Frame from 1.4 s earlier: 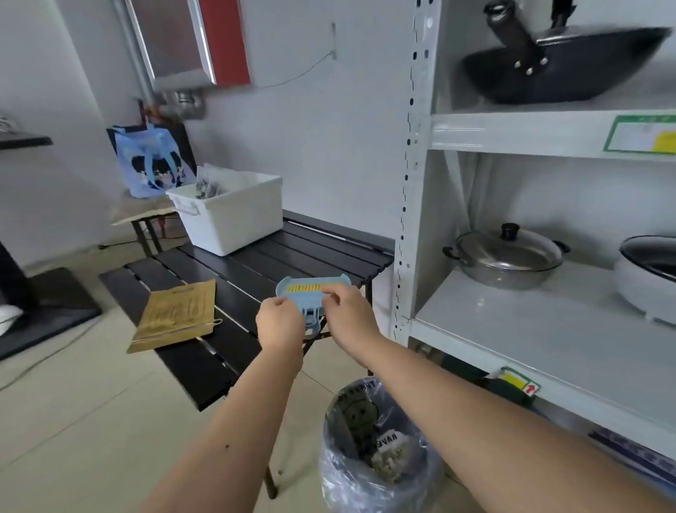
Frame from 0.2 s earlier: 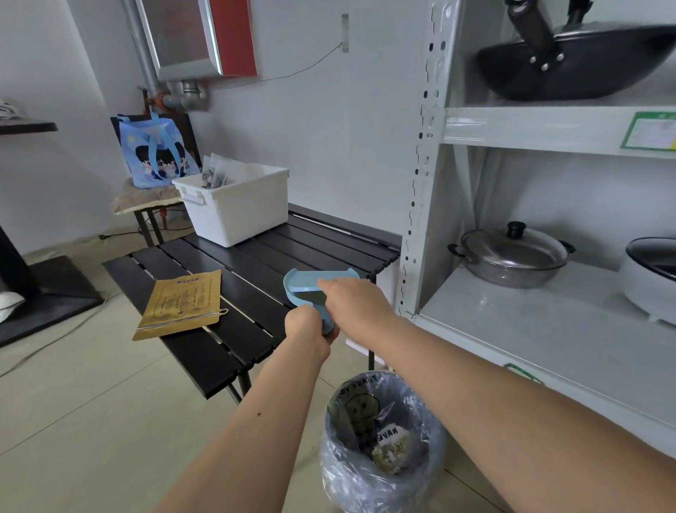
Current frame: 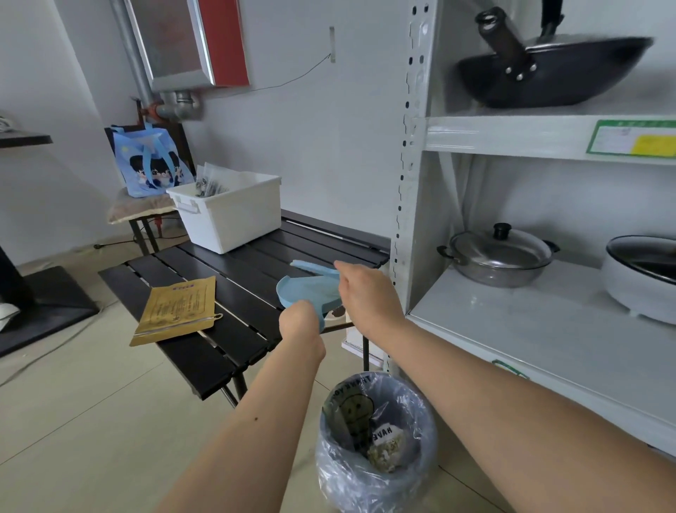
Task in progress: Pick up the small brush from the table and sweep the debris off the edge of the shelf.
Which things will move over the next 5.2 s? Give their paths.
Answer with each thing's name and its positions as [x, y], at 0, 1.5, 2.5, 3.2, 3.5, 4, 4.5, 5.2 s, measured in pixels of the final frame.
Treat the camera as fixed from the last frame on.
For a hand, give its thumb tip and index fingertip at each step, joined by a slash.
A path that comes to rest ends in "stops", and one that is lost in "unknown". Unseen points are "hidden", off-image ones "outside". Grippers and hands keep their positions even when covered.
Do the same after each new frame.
small blue brush with yellow bristles: [316, 269] [538, 444] [506, 404] [502, 454] [505, 420] [507, 416] [555, 506] [523, 462]
light blue dustpan: [306, 293] [362, 291] hidden hidden hidden hidden hidden hidden
left hand: [307, 307]/[306, 308] [519, 367]/[506, 340] [515, 364]/[505, 347] [517, 364]/[505, 347] [516, 364]/[504, 347] [516, 364]/[505, 346] [518, 363]/[504, 345] [594, 385]/[580, 373]
right hand: [346, 272]/[334, 259] [565, 465]/[555, 454] [505, 414]/[501, 414] [520, 462]/[513, 458] [520, 429]/[516, 426] [509, 428]/[513, 432] outside [519, 470]/[515, 471]

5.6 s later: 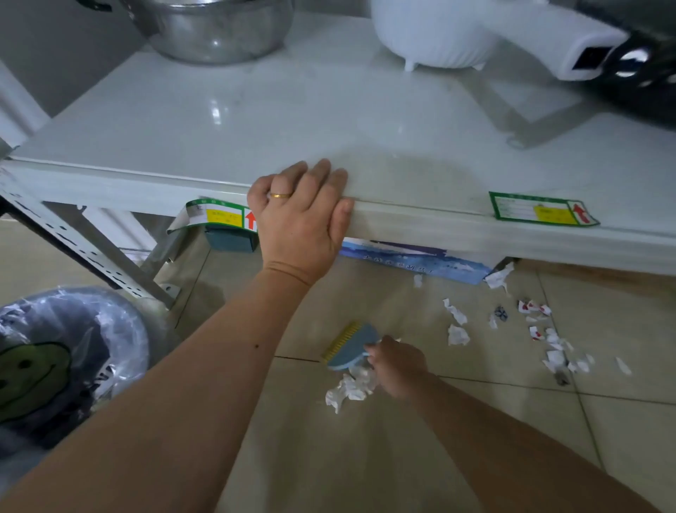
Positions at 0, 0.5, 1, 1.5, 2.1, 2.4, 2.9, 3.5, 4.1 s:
small blue brush with yellow bristles: [352, 346] [336, 397] [444, 368] [423, 285] [440, 357] [472, 345] [480, 297] [537, 287] [513, 313]
left hand: [342, 187]/[334, 172] [348, 189]/[341, 165] [467, 206]/[457, 185] [466, 209]/[457, 186] [461, 206]/[453, 184] [464, 208]/[455, 187] [550, 206]/[530, 192] [552, 210]/[534, 195] [555, 208]/[535, 194]
right hand: [372, 359]/[368, 350] [362, 390]/[354, 382] [468, 372]/[455, 356] [444, 287]/[435, 283] [454, 373]/[452, 379] [491, 348]/[483, 356] [495, 299]/[489, 311] [541, 293]/[533, 300] [511, 321]/[507, 329]

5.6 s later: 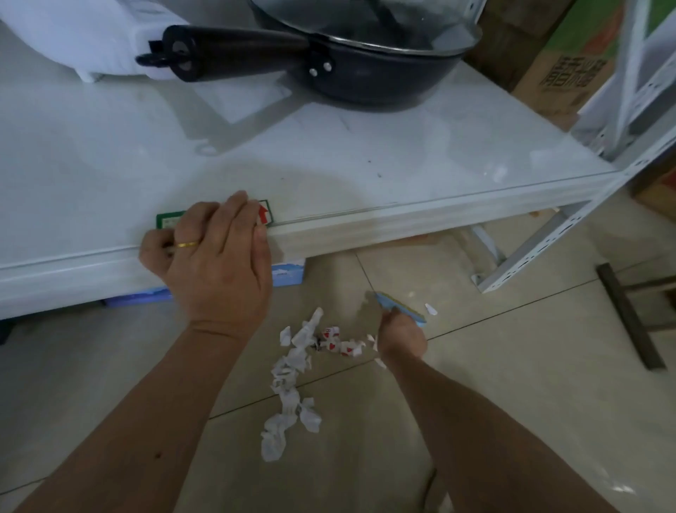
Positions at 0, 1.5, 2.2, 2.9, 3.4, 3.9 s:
small blue brush with yellow bristles: [399, 308] [325, 320] [350, 359] [261, 477] [328, 352] [379, 347]
right hand: [394, 310]/[392, 319] [316, 327]/[318, 334] [347, 367]/[342, 379] [266, 420]/[271, 435] [354, 335]/[348, 349] [378, 384]/[381, 365]

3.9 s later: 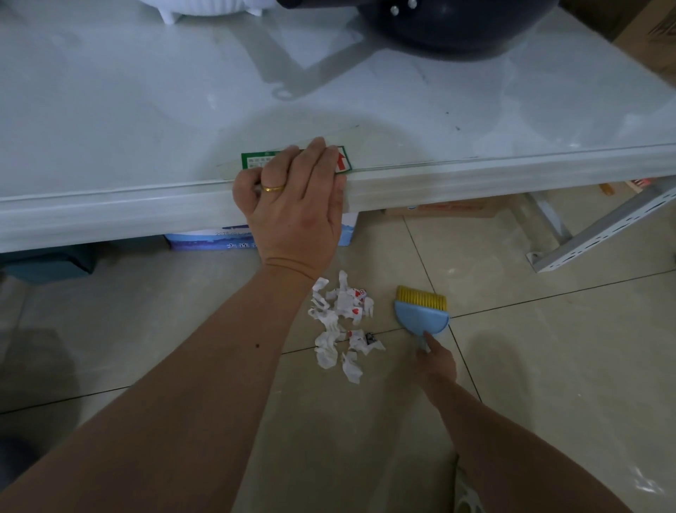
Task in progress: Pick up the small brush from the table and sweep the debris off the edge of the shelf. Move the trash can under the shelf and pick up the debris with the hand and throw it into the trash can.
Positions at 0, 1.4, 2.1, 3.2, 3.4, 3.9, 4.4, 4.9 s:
trash can with plastic liner: hidden outside outside [178, 307] stops
white paper scraps: [342, 323] [342, 323] [342, 323] [342, 323] [342, 323] [342, 317] [339, 337] [339, 340]
left hand: [330, 163]/[322, 144] outside outside [219, 293]/[202, 260] [319, 346]/[330, 306] [338, 316]/[329, 280] [349, 333]/[340, 298] [330, 384]/[320, 313]
right hand: [419, 348]/[423, 331] outside outside [283, 281]/[302, 255] [322, 315]/[332, 280] [346, 309]/[349, 281] [341, 315]/[337, 307] [351, 374]/[348, 303]

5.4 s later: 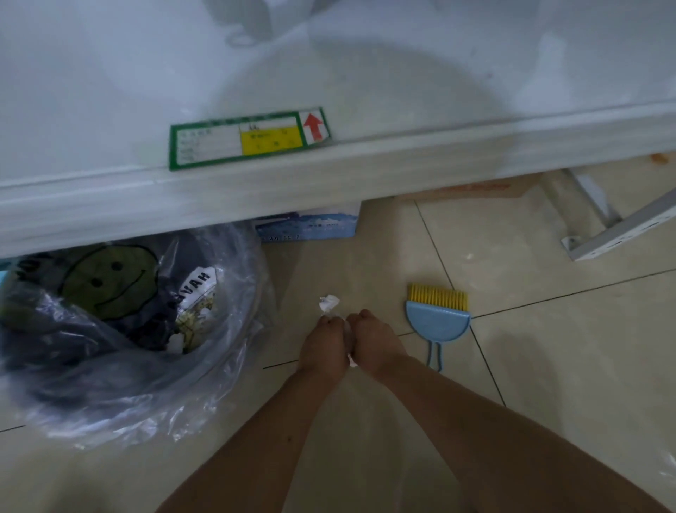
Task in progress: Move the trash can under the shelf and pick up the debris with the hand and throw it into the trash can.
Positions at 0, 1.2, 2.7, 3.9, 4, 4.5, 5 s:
trash can with plastic liner: [132, 328] [132, 328] [132, 328] [132, 328] [132, 328] [132, 328] [153, 332]
white paper scraps: [348, 338] [207, 286] [182, 307] stops
left hand: [339, 334]/[339, 325] [169, 323]/[138, 245] [347, 327]/[348, 307] [341, 325]/[346, 325] [332, 310]/[340, 312] [127, 284]/[162, 290] [99, 365]/[114, 363]
right hand: [352, 339]/[350, 329] [177, 323]/[156, 254] [347, 350]/[352, 322] [354, 322]/[353, 322] [348, 311]/[348, 311] [173, 288]/[169, 302] [196, 342]/[195, 274]

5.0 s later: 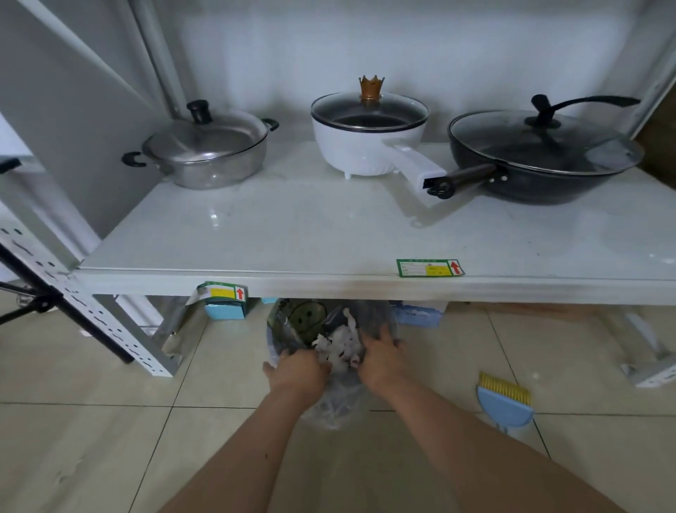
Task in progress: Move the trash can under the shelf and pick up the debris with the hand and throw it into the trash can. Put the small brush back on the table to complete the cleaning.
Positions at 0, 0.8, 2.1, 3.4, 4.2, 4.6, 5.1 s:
small blue brush with yellow bristles: [504, 403] [504, 403] [504, 403] hidden [503, 405] [468, 394] [309, 335]
trash can with plastic liner: [330, 354] [328, 357] [162, 415] [151, 437] stops
left hand: [319, 361]/[316, 364] [311, 363]/[313, 365] [91, 473]/[91, 485] [494, 364]/[468, 348] [444, 400]/[428, 384] [423, 386]/[407, 372] [292, 354]/[279, 345]
right hand: [362, 362]/[361, 325] [361, 368]/[361, 354] [150, 453]/[158, 422] [506, 367]/[507, 349] [501, 429]/[509, 434] [451, 418]/[458, 425] [297, 364]/[305, 367]

